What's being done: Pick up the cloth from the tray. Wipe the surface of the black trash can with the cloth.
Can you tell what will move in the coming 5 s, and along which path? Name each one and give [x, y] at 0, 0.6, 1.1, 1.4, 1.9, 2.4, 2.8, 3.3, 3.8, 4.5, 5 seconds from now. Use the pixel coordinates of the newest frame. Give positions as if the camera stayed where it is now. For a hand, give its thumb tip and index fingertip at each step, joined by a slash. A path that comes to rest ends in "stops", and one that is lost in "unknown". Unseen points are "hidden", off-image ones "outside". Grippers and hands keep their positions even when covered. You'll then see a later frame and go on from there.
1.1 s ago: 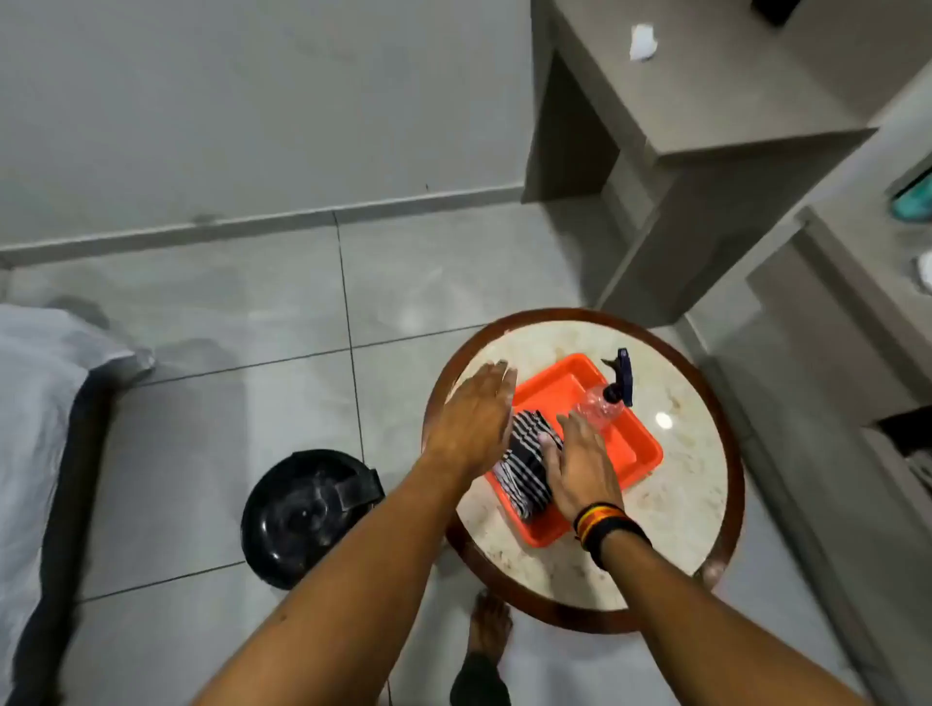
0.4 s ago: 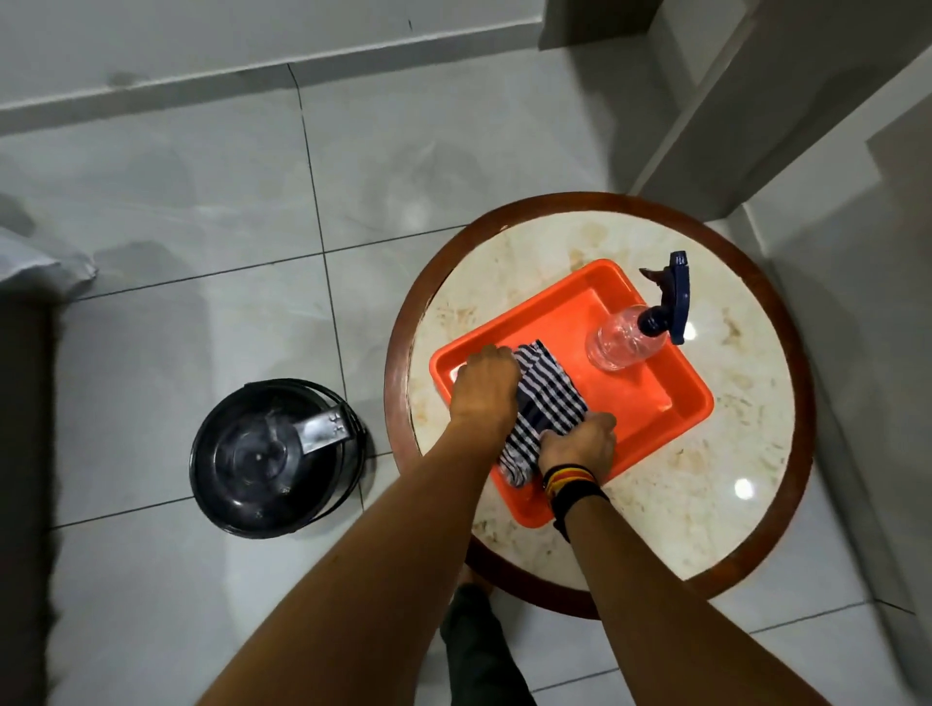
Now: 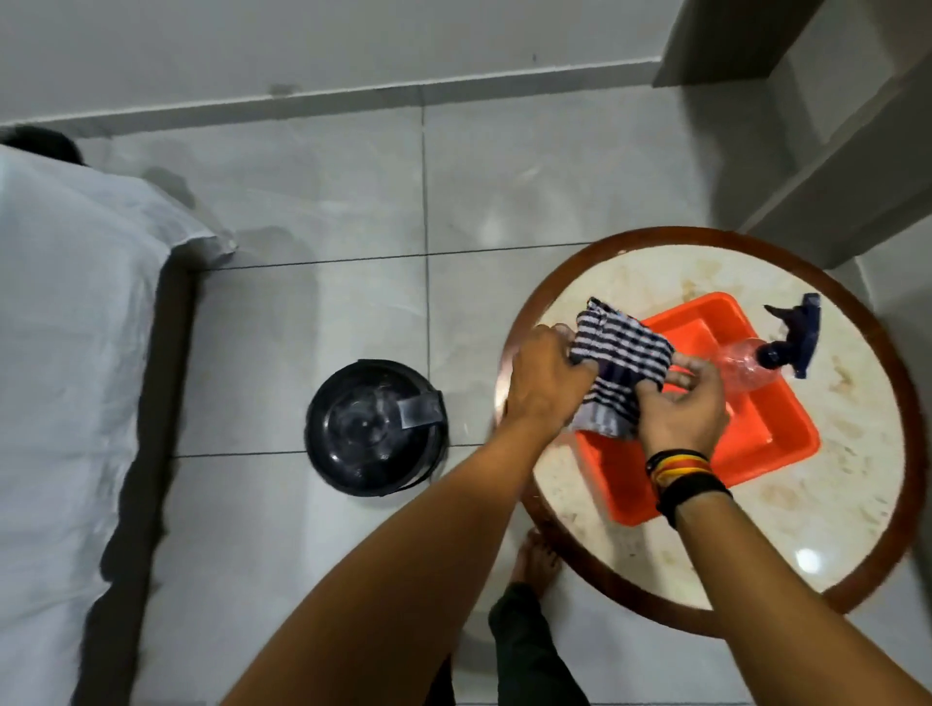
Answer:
black and white checked cloth: [619, 368] [351, 435] [372, 417] [371, 406] [378, 391] [385, 387] [387, 437] [389, 430] [370, 414] [374, 411] [389, 456]
round black trash can: [376, 426] [376, 426] [376, 426] [376, 426] [376, 426] [376, 426] [376, 426] [376, 431] [364, 445] [366, 435] [366, 435]
left hand: [590, 367]/[584, 365] [356, 453]/[343, 461] [378, 471]/[316, 425] [378, 471]/[317, 423] [378, 474]/[316, 423] [381, 475]/[316, 424] [373, 473]/[315, 420] [352, 414]/[319, 386] [361, 497]/[328, 410] [365, 488]/[331, 406] [368, 487]/[331, 406]
right hand: [643, 388]/[666, 362] [385, 405]/[373, 387] [354, 440]/[366, 401] [354, 421]/[365, 386] [360, 397]/[368, 369] [365, 389]/[379, 366] [372, 452]/[385, 423] [379, 453]/[377, 422] [370, 434]/[354, 410] [359, 430]/[356, 400] [375, 476]/[385, 445]

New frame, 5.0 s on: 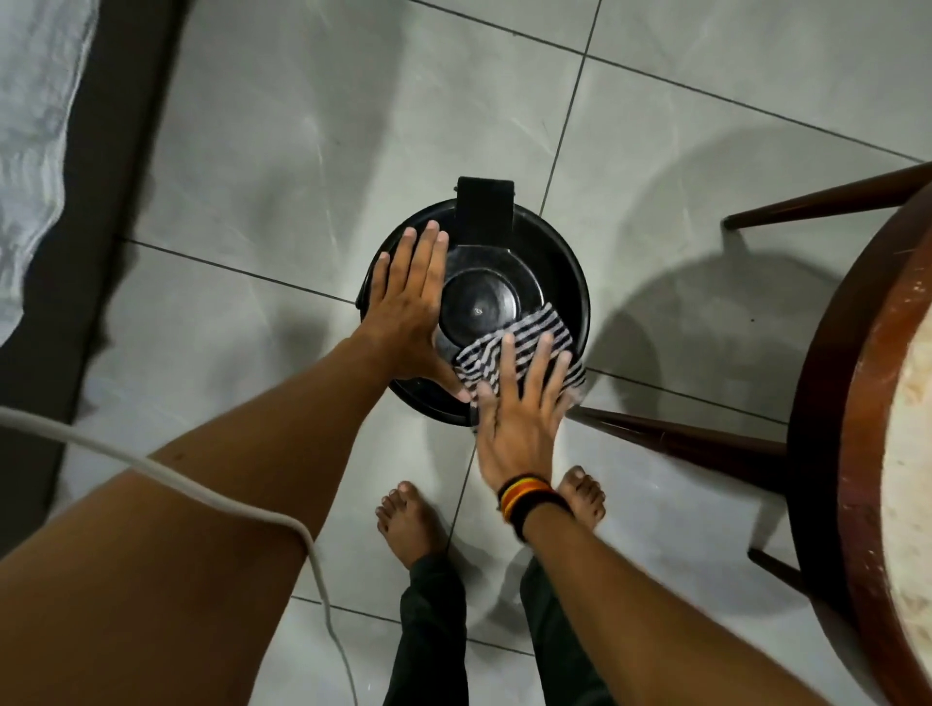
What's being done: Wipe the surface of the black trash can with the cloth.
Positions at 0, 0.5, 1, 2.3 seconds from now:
black and white checked cloth: [520, 361] [527, 273] [520, 264] [479, 343]
left hand: [475, 399]/[439, 242] [485, 394]/[437, 233] [484, 391]/[433, 236] [446, 335]/[402, 301]
right hand: [486, 384]/[511, 339] [500, 305]/[495, 263] [483, 294]/[489, 238] [502, 374]/[527, 375]

